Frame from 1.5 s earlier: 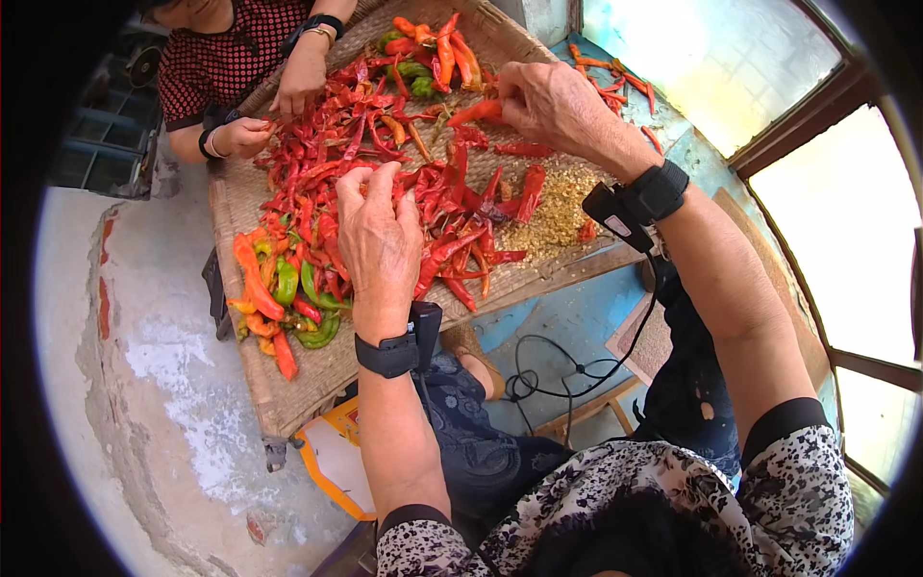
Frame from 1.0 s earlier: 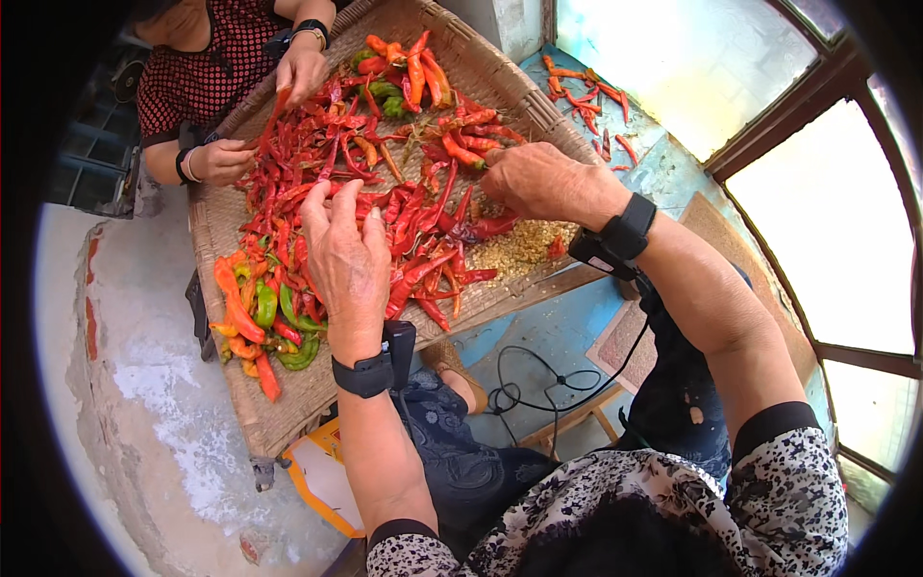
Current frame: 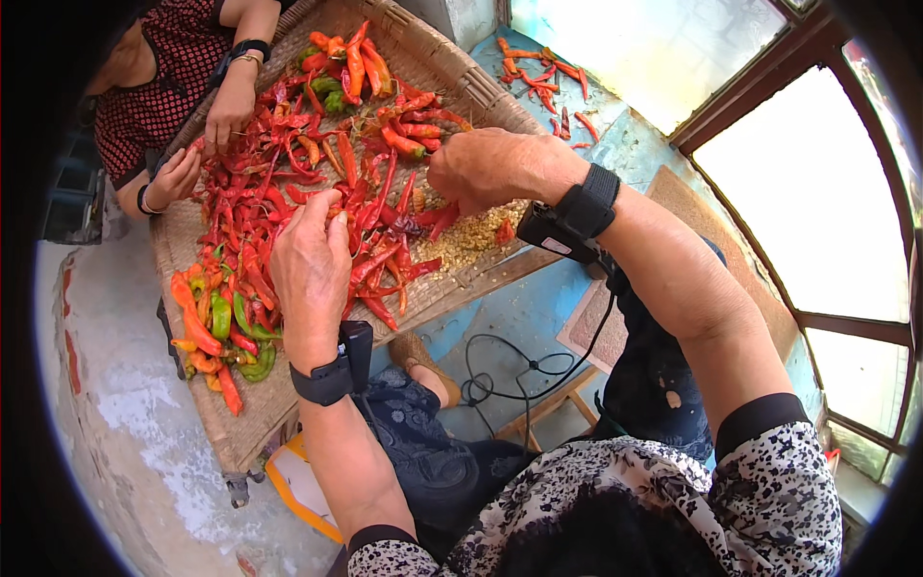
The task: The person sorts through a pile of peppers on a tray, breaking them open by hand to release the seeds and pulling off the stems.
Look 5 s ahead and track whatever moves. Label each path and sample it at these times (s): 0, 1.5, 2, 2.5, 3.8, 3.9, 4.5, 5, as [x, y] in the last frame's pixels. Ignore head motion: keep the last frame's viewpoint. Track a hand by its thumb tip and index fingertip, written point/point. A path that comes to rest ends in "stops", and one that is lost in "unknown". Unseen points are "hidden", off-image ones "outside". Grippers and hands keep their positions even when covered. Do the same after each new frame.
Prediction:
broad red pepper: hidden hidden [352, 201] [336, 173] hidden hidden hidden hidden
red pepper: hidden hidden hidden hidden [419, 86] [417, 89] [405, 120] hidden
left hand: [334, 213]/[331, 193] [405, 230]/[391, 194] [325, 217]/[317, 214] [336, 211]/[331, 206] [378, 190]/[355, 155] [372, 197]/[359, 165] [309, 198]/[307, 185] [353, 192]/[336, 168]
right hand: [460, 206]/[464, 186] [408, 69]/[421, 62] [418, 189]/[407, 178] [344, 197]/[358, 195] [425, 86]/[421, 54] [417, 95]/[410, 67] [354, 245]/[338, 204] [409, 113]/[427, 105]

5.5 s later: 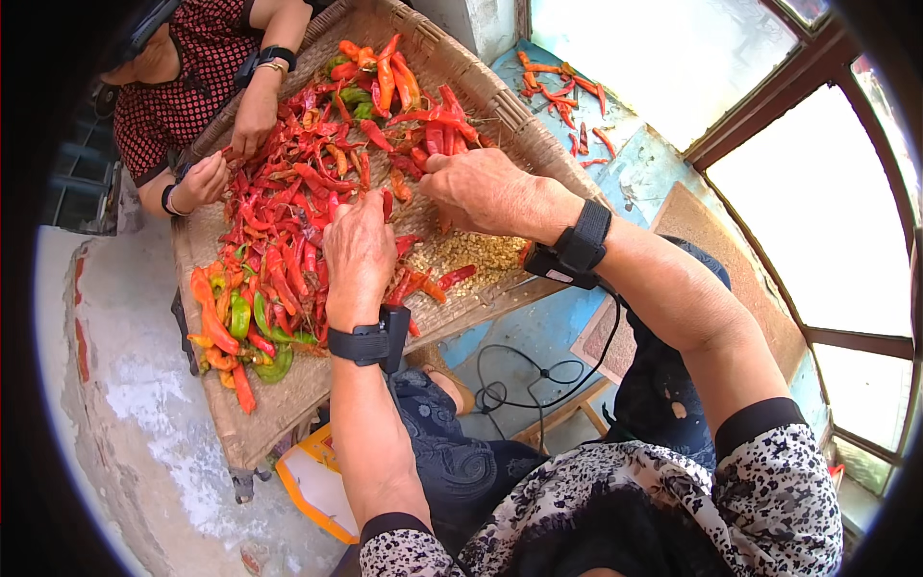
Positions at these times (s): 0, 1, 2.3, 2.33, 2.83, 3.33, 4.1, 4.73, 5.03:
slim red pepper: hidden hidden hidden hidden hidden hidden hidden [415, 203] [409, 181]
left hand: [384, 220]/[376, 194] [349, 199]/[339, 178] [399, 124]/[382, 114] [399, 118]/[382, 107] [424, 139]/[390, 121] [391, 140]/[353, 118] [378, 107]/[361, 96] [395, 220]/[395, 202] [394, 212]/[384, 178]
right hand: [444, 200]/[438, 187] [445, 162]/[431, 155] [521, 123]/[522, 113] [520, 122]/[520, 112] [511, 134]/[509, 120] [490, 177]/[489, 172] [485, 175]/[481, 165] [450, 176]/[436, 156] [446, 184]/[450, 172]

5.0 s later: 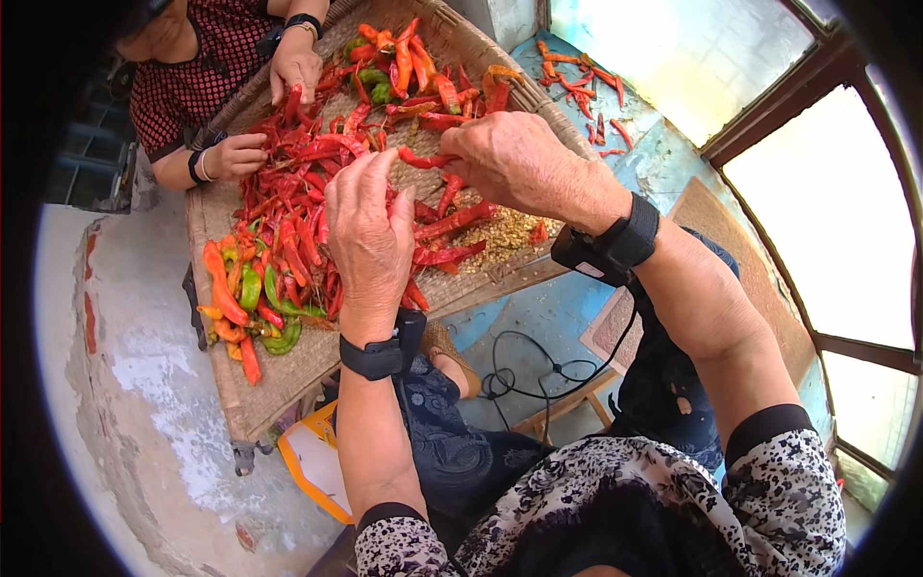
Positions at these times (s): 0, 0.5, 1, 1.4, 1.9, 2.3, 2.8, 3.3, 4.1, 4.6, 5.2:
large pointed orange pepper: hidden hidden hidden hidden hidden hidden hidden hidden hidden [430, 143] [435, 90]
left hand: [406, 189]/[397, 154] [432, 211]/[433, 197] [450, 236]/[436, 209] [421, 232]/[429, 213] [370, 189]/[363, 181] [350, 164]/[361, 158] [416, 199]/[413, 176] [406, 220]/[421, 188] [391, 179]/[385, 159] [363, 162]/[367, 154] [329, 169]/[329, 163]
right hand: [459, 163]/[463, 151] [459, 184]/[459, 162] [492, 107]/[503, 101] [452, 215]/[448, 202] [450, 136]/[443, 128] [451, 100]/[457, 74] [447, 114]/[448, 102] [460, 182]/[452, 168] [436, 124]/[446, 113] [462, 88]/[446, 68] [430, 116]/[445, 99]

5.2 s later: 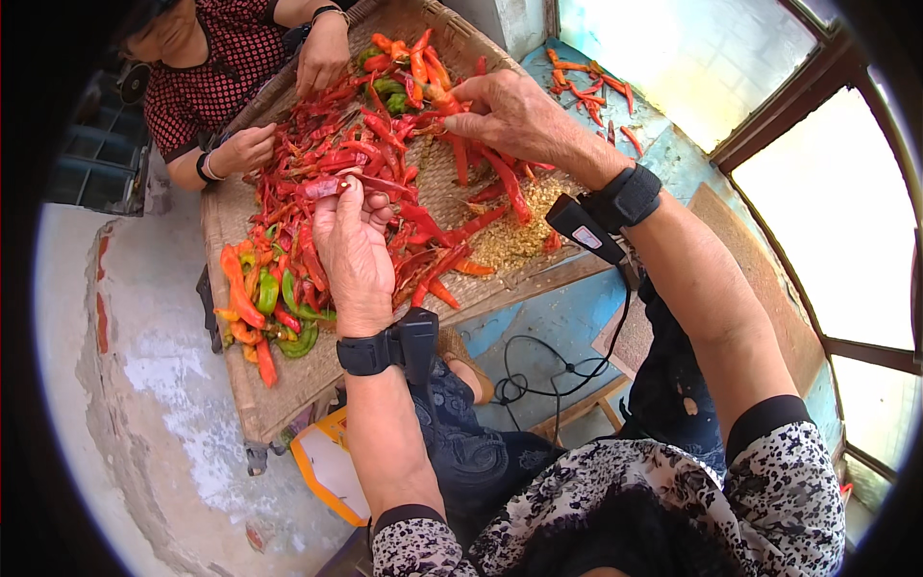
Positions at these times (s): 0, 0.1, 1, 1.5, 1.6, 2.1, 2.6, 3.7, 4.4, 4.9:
large pointed orange pepper: [448, 102] [463, 90] [499, 80] stops
wrinkled red pepper: hidden hidden [442, 203] [443, 203] [455, 168] hidden hidden hidden hidden hidden
small orange pepper: hidden hidden hidden hidden hidden hidden [476, 209] [419, 203] hidden hidden
large red pepper: hidden hidden hidden hidden hidden hidden hidden [440, 250] [447, 232] [431, 240]
slender orange-red pepper: hidden hidden hidden hidden hidden hidden hidden hidden [413, 188] [389, 201]
left hand: [347, 178]/[347, 173] [361, 177]/[363, 171] [437, 219]/[433, 203] [423, 198]/[416, 183] [397, 189]/[391, 175] [458, 231]/[453, 211] [410, 227]/[407, 211] [397, 195]/[405, 182] [408, 193]/[403, 177] [400, 194]/[385, 172]
right hand: [445, 128]/[458, 111] [440, 121]/[454, 96] [464, 182]/[458, 167] [473, 184]/[475, 174] [480, 161]/[486, 153] [517, 109]/[529, 109] [575, 27]/[565, 38] [435, 193]/[440, 190] [452, 215]/[452, 203] [438, 208]/[444, 197]

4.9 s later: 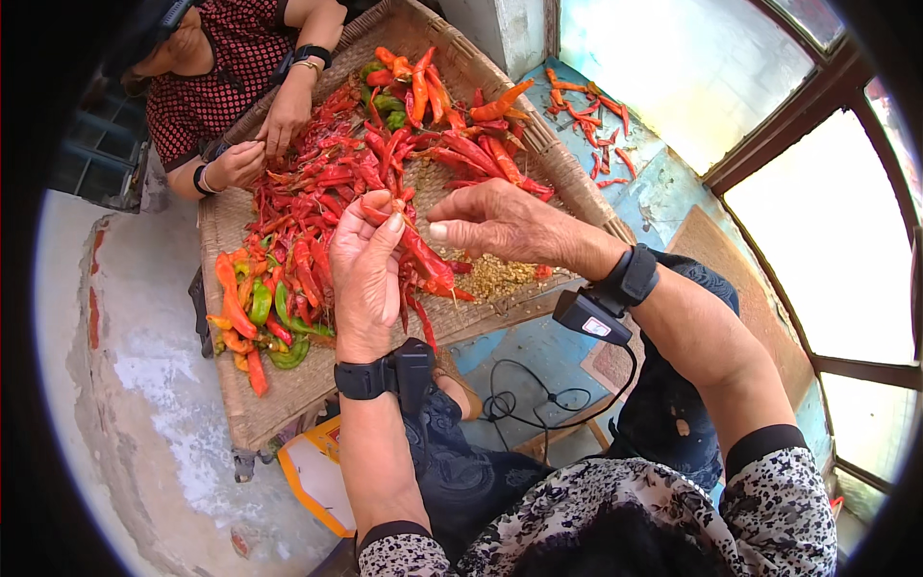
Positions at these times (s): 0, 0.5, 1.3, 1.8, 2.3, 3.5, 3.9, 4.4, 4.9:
slender orange-red pepper: [387, 219] [413, 190] hidden hidden hidden hidden hidden hidden hidden
curved red pepper: hidden hidden hidden hidden hidden [417, 230] [455, 210] [440, 210] [461, 158]
tapered red pepper: hidden hidden hidden hidden hidden hidden [417, 275] [457, 259] [456, 266]
left hand: [398, 213]/[384, 189] [445, 235]/[446, 225] [428, 262]/[428, 236] [428, 254]/[424, 248] [402, 237]/[399, 232] [414, 238]/[413, 217] [408, 230]/[407, 215] [433, 208]/[429, 189] [433, 222]/[429, 200]
right hand: [435, 230]/[441, 218] [442, 199]/[451, 187] [466, 138]/[481, 129] [458, 260]/[435, 236] [469, 157]/[468, 138] [449, 254]/[429, 216] [472, 205]/[467, 187] [440, 230]/[447, 200] [483, 151]/[488, 143]

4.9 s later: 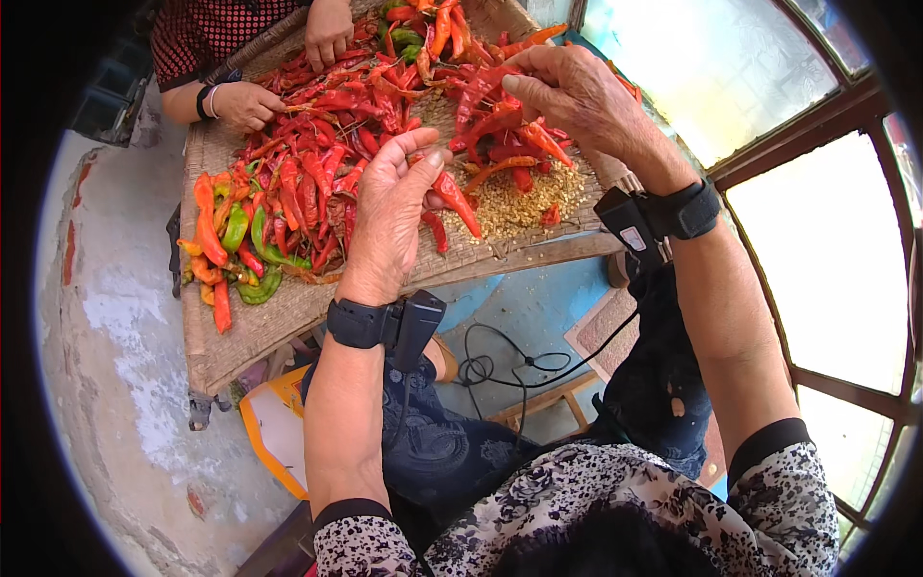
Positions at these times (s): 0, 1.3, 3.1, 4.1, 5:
long thin red pepper: hidden hidden hidden [365, 161] [494, 51]
left hand: [439, 149]/[437, 129] [416, 212]/[423, 197] [390, 140]/[366, 114] [374, 148]/[363, 134] [362, 152]/[331, 112]
right hand: [506, 81]/[510, 78] [500, 83]/[506, 62] [456, 161]/[454, 135] [549, 81]/[562, 88] [528, 57]/[536, 53]

